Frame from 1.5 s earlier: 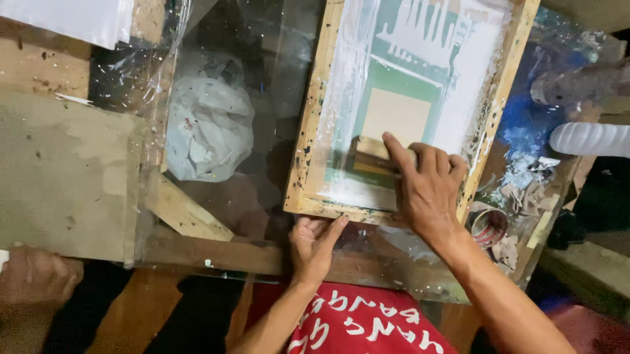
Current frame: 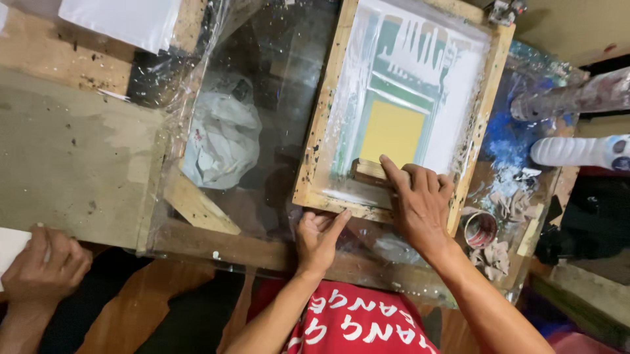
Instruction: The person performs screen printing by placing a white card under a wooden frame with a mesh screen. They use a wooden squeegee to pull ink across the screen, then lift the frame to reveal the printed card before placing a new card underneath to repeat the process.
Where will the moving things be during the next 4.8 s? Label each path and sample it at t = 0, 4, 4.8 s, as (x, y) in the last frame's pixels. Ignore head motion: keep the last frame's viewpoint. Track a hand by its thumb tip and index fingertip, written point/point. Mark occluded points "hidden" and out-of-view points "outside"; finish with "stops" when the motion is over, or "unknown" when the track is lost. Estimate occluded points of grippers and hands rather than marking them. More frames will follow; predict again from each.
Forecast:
wooden squeegee: (382, 175) (529, 149) (420, 58)
wooden screen printing frame: (402, 113) (469, 83) (419, 106)
left hand: (354, 218)/(337, 220) (318, 220)/(292, 185) (363, 238)/(337, 232)
right hand: (394, 196)/(386, 166) (554, 176)/(590, 147) (442, 80)/(429, 51)

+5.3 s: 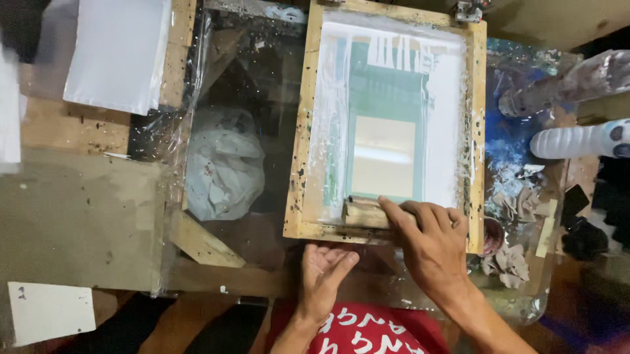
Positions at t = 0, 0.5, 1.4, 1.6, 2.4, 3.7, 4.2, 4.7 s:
wooden squeegee: (376, 213) (380, 100) (369, 164) (371, 118) (365, 156) (553, 113) outside outside
wooden screen printing frame: (390, 123) (389, 123) (384, 121) (386, 125) (385, 132) (444, 89) (547, 41) (555, 49)
left hand: (353, 259)/(329, 258) (354, 258)/(333, 253) (345, 240)/(341, 238) (346, 241)/(342, 240) (352, 236)/(342, 234) (355, 198)/(359, 194) (290, 122)/(278, 120) (274, 126)/(278, 118)
right hand: (376, 242)/(384, 204) (403, 118)/(389, 93) (393, 184)/(375, 154) (390, 141)/(381, 107) (383, 179)/(374, 146) (566, 127)/(594, 107) outside outside

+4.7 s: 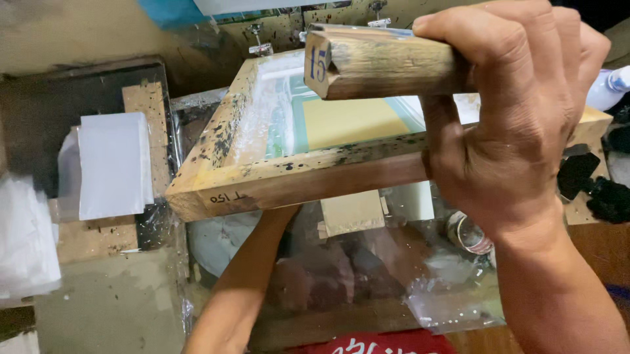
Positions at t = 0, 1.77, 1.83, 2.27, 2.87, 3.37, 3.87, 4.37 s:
wooden squeegee: (399, 64) hidden hidden hidden (417, 68) (430, 95) (441, 90) (390, 221)
wooden screen printing frame: (359, 128) hidden hidden (389, 97) (343, 130) (353, 139) (351, 140) (352, 160)
white printed card with clear edges: hidden (182, 269) (181, 273) (170, 293) stops
left hand: (251, 194)/(253, 187) (119, 285)/(122, 281) (115, 287)/(115, 281) (282, 214)/(278, 199) (285, 187)/(290, 186) (325, 229)/(321, 226) (342, 255)/(320, 229) (340, 325)/(306, 301)

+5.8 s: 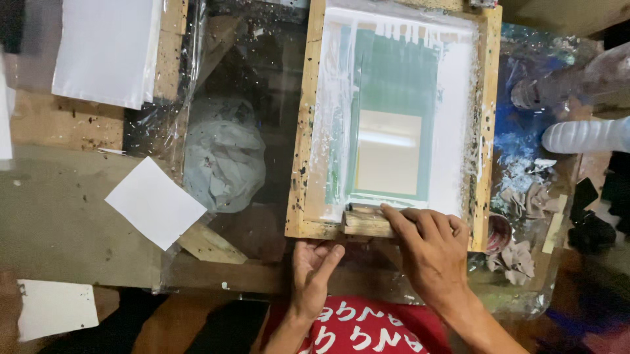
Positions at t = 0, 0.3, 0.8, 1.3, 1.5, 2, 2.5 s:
wooden squeegee: (376, 222) (381, 128) (376, 174) (368, 163) (378, 113) (372, 189) (377, 166)
left hand: (341, 254)/(328, 238) (341, 253)/(329, 238) (336, 244)/(329, 234) (336, 242)/(327, 233) (336, 242)/(326, 234) (340, 237)/(330, 239) (342, 235)/(332, 237)
right hand: (379, 243)/(389, 209) (401, 143)/(392, 122) (398, 191)/(388, 158) (396, 178)/(379, 151) (395, 135)/(386, 101) (392, 212)/(380, 178) (393, 195)/(385, 158)

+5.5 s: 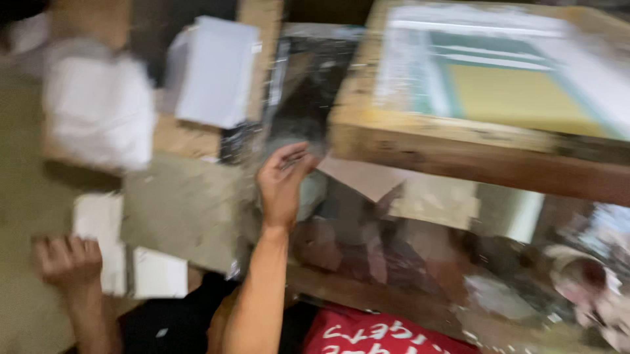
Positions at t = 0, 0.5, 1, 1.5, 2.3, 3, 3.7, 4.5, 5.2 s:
wooden squeegee: hidden hidden (509, 213) (457, 36) (427, 219) (438, 130) (419, 207) (419, 212) (432, 121)
wooden screen printing frame: hidden hidden (471, 132) (451, 156) (450, 140) (450, 137) (447, 139) (443, 142) (440, 144)
white printed card with clear edges: (362, 177) (198, 200) (190, 204) (190, 204) (190, 204) (190, 204) (190, 204) (190, 204) hidden
left hand: (311, 165)/(299, 150) (177, 244)/(168, 247) (404, 295)/(370, 258) (393, 282)/(374, 257) (391, 277)/(379, 257) (394, 276)/(379, 260) (385, 255)/(380, 249) (386, 255)/(382, 245) (391, 251)/(384, 253)

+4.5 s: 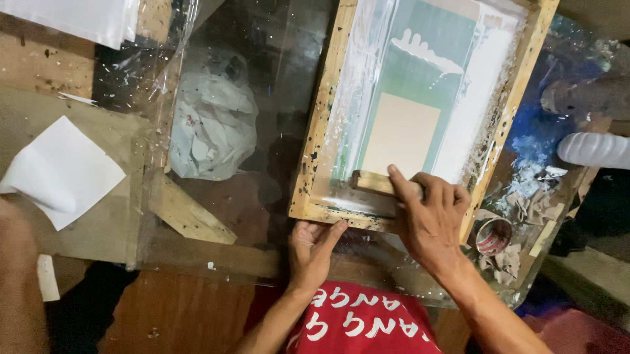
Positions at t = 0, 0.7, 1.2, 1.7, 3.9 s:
wooden squeegee: (384, 184) (414, 80) (397, 130) (392, 151) hidden
wooden screen printing frame: (418, 106) (415, 108) (420, 107) (415, 107) (558, 55)
left hand: (345, 229)/(339, 217) (351, 225)/(340, 225) (347, 226)/(335, 217) (350, 223)/(339, 218) (373, 90)/(378, 96)
right hand: (408, 203)/(401, 175) (424, 114)/(430, 67) (408, 158)/(408, 125) (409, 173)/(403, 140) outside

